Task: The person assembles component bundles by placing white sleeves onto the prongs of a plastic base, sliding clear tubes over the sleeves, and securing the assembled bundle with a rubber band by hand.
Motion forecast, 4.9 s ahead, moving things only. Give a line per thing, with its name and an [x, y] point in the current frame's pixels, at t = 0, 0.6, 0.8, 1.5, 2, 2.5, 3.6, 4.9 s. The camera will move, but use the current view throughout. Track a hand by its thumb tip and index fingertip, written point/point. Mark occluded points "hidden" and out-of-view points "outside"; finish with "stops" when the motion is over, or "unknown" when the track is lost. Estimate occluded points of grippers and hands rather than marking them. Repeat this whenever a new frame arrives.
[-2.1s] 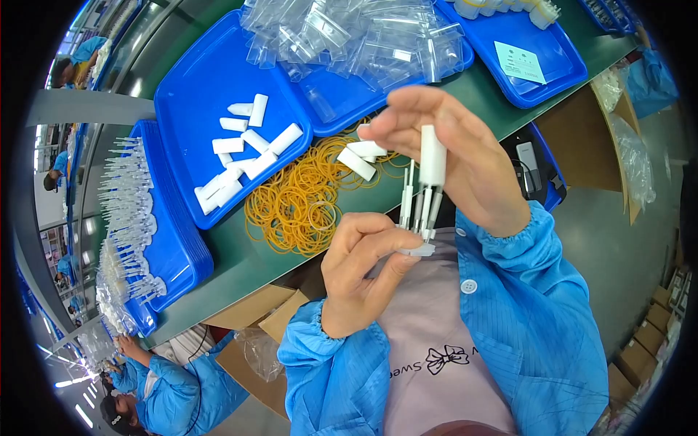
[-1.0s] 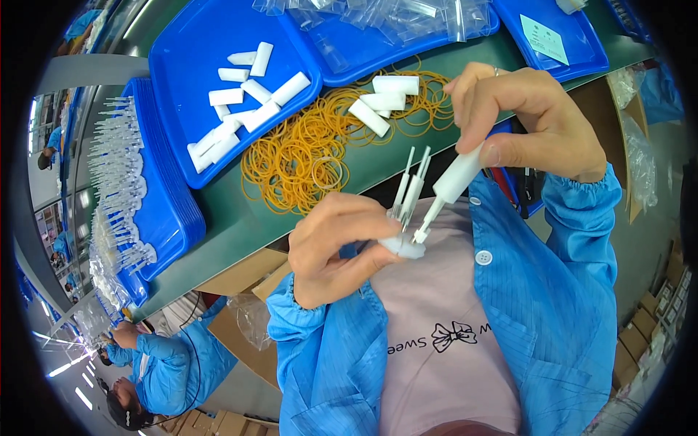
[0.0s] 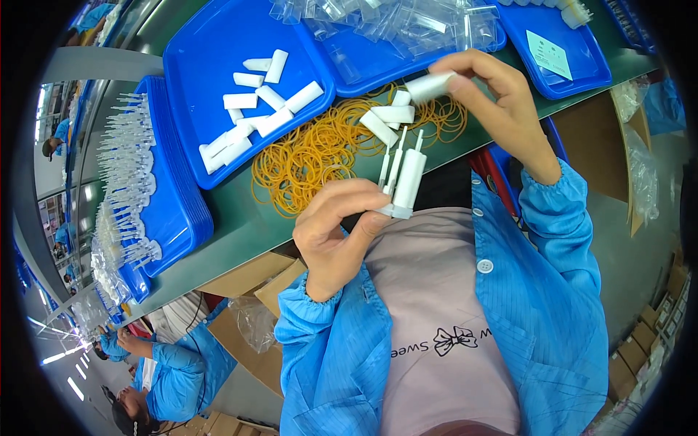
plastic base with prongs: [395, 208] [403, 213] [404, 211] [397, 217] [389, 224] [348, 211] [392, 214] [333, 188]
white sleeve: [409, 180] [426, 192] [431, 194] [420, 205] [418, 205] [371, 185] [386, 186] hidden
white sleeve: [431, 86] [447, 121] [440, 145] [419, 185] [397, 201] [350, 176] [410, 190] hidden
white sleeve: [393, 114] [393, 114] [393, 114] [393, 114] [393, 114] [397, 107] [405, 137] [330, 154]
left hand: [387, 212]/[379, 197] [391, 229]/[405, 211] [390, 230]/[409, 209] [391, 240]/[404, 220] [391, 228]/[367, 193] [346, 216]/[331, 198] [385, 231]/[394, 215] [326, 194]/[315, 178]
right hand: [450, 83]/[437, 73] [459, 98]/[440, 108] [444, 115]/[429, 124] [427, 164]/[427, 156] [405, 184]/[408, 174] [409, 114]/[399, 95] [410, 111]/[391, 112] [376, 131]/[374, 106]

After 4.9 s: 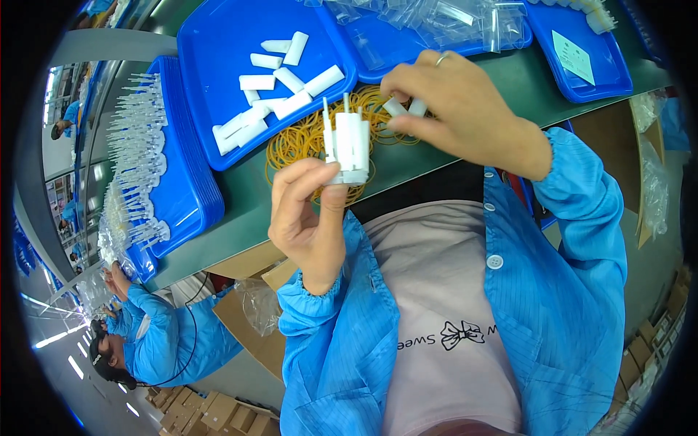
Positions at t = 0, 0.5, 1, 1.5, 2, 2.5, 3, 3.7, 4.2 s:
plastic base with prongs: [349, 177] [379, 193] [407, 190] [400, 189] [398, 218] [380, 194] [401, 200] [406, 198] [420, 222]
white sleeve: [348, 142] [389, 159] [420, 162] [413, 163] [423, 195] hidden hidden hidden hidden
white sleeve: [394, 108] [408, 81] [412, 89] [404, 109] [404, 194] [385, 161] [410, 169] [418, 165] [439, 193]
white sleeve: [418, 107] [418, 107] [418, 107] [418, 107] [418, 107] [416, 99] [417, 102] [416, 101] [430, 142]
left hand: [342, 183]/[332, 166] [365, 193]/[364, 181] [394, 207]/[409, 185] [384, 213]/[402, 188] [390, 216]/[378, 199] [366, 197]/[363, 186] [385, 204]/[388, 188] [390, 200]/[393, 183] [396, 223]/[410, 208]
right hand: [396, 120]/[395, 95] [402, 93]/[387, 65] [413, 66]/[394, 67] [409, 86]/[396, 87] [414, 175]/[417, 166] [427, 107]/[421, 97] [432, 100]/[429, 93] [432, 101]/[425, 90] [443, 131]/[425, 119]

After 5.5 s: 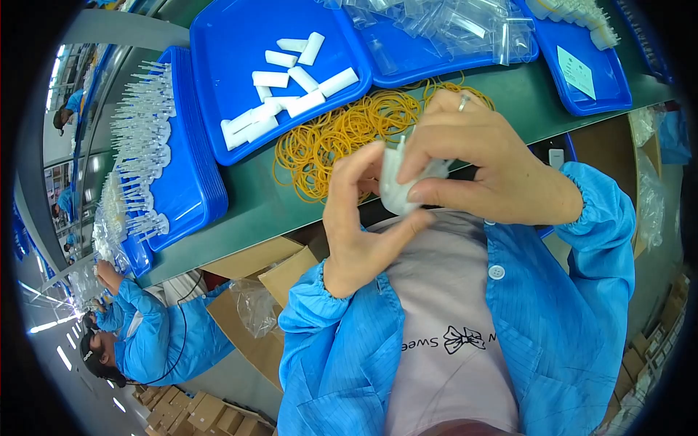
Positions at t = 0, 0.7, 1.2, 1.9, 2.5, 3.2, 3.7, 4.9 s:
plastic base with prongs: [399, 207] [335, 188] [351, 201] [352, 209] [350, 206] [345, 193] [358, 197] [374, 184]
clear plastic tube: hidden hidden [360, 133] [403, 177] [414, 170] [416, 157] [422, 154] [442, 162]
left hand: [424, 214]/[374, 143] [301, 188]/[304, 134] [378, 203]/[320, 151] [387, 217]/[331, 167] [370, 212]/[348, 193] [373, 197]/[367, 179] [388, 194]/[366, 168] [386, 199]/[359, 156]
right hand: [417, 183]/[416, 171] [381, 54]/[370, 26] [357, 170]/[325, 65] [392, 202]/[385, 144] [402, 205]/[411, 140] [414, 180]/[422, 121] [419, 165]/[429, 116] [466, 159]/[468, 138]

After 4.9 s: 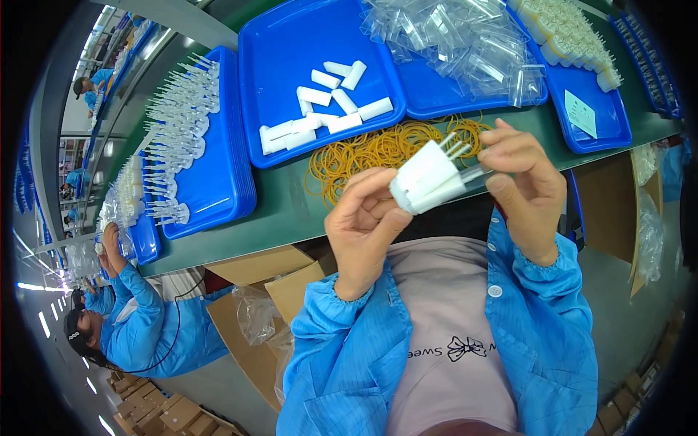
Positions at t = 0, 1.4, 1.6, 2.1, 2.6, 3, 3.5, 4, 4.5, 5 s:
plastic base with prongs: [402, 197] [389, 194] [385, 192] [402, 194] [404, 203] [400, 210] [414, 218] [404, 202] [418, 213] [410, 195]
clear plastic tube: [462, 182] [423, 190] [418, 187] [437, 182] hidden hidden hidden hidden hidden hidden
clear plastic tube: hidden hidden [480, 67] [507, 129] [476, 145] [474, 162] [474, 180] [478, 155] [455, 203] [450, 186]
left hand: [411, 211]/[393, 171] [391, 207]/[380, 164] [383, 203]/[374, 159] [419, 206]/[392, 161] [424, 219]/[397, 169] [429, 225]/[397, 176] [434, 232]/[427, 187] [420, 220]/[381, 169] [430, 227]/[400, 191] [418, 211]/[379, 147]
right hand: [482, 180]/[485, 163] [491, 93]/[491, 72] [479, 75]/[480, 58] [507, 104]/[491, 99] [462, 127]/[473, 129] [467, 132]/[479, 143] [451, 146]/[471, 148] [492, 140]/[481, 120] [470, 195]/[478, 177] [502, 162]/[498, 122]

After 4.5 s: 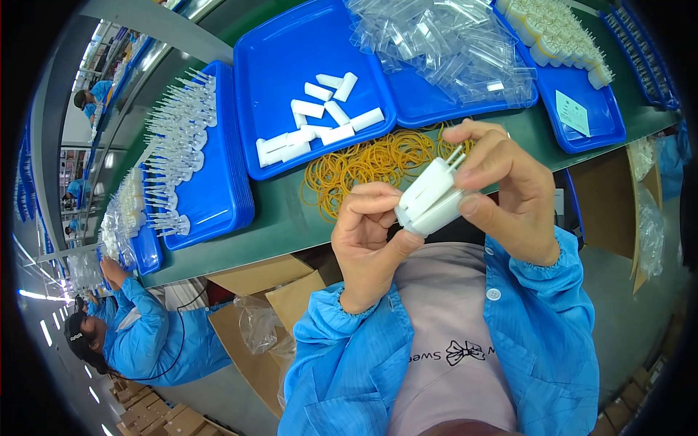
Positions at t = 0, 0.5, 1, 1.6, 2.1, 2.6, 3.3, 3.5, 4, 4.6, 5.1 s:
plastic base with prongs: [409, 221] [401, 204] [379, 203] [430, 222] [434, 232] [438, 237] [423, 198] [415, 199] [432, 222] [369, 197] [388, 202]
clear plastic tube: [444, 210] [440, 194] [411, 187] hidden hidden hidden hidden hidden hidden hidden hidden
clear plastic tube: hidden hidden [503, 133] [523, 168] [501, 180] [496, 182] [491, 179] [485, 189] [466, 220] [383, 172] hidden
clear plastic tube: hidden hidden hidden hidden hidden hidden hidden hidden hidden [449, 76] [448, 100]
left hand: [421, 235]/[391, 201] [409, 220]/[370, 159] [383, 209]/[352, 152] [437, 237]/[428, 186] [442, 249]/[435, 200] [451, 254]/[442, 207] [423, 207]/[410, 169] [426, 217]/[405, 174] [446, 249]/[428, 204] [365, 197]/[346, 152] [396, 206]/[364, 153]
right hand: [457, 202]/[465, 185] [489, 169]/[484, 128] [506, 145]/[503, 116] [539, 169]/[546, 139] [509, 179]/[515, 151] [499, 185]/[502, 149] [500, 178]/[506, 156] [494, 195]/[507, 177] [483, 226]/[497, 209] [446, 89]/[445, 73] [466, 101]/[449, 62]

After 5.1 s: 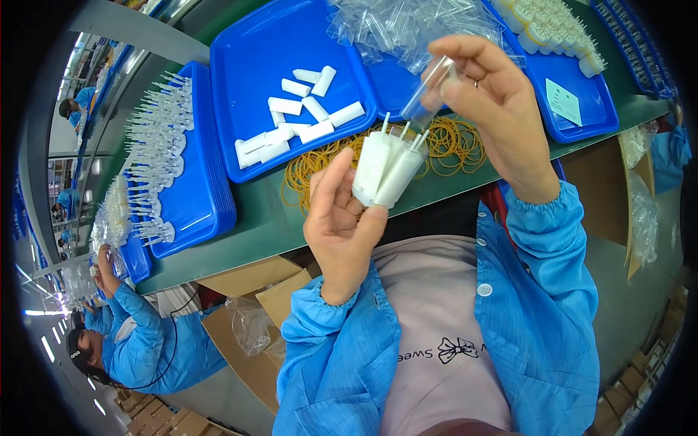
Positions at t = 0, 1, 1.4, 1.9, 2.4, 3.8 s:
plastic base with prongs: [370, 201] [397, 220] [366, 193] [375, 188] [399, 206] [353, 188]
clear plastic tube: [429, 92] [442, 140] [446, 143] [454, 154] [445, 197] [386, 171]
left hand: [379, 205]/[343, 151] [409, 230]/[399, 182] [390, 211]/[348, 166] [387, 207]/[360, 162] [414, 228]/[389, 183] [372, 200]/[329, 156]
right hand: [449, 91]/[429, 50] [447, 151]/[436, 100] [469, 144]/[457, 116] [476, 147]/[470, 130] [469, 193]/[466, 175] [458, 68]/[465, 56]

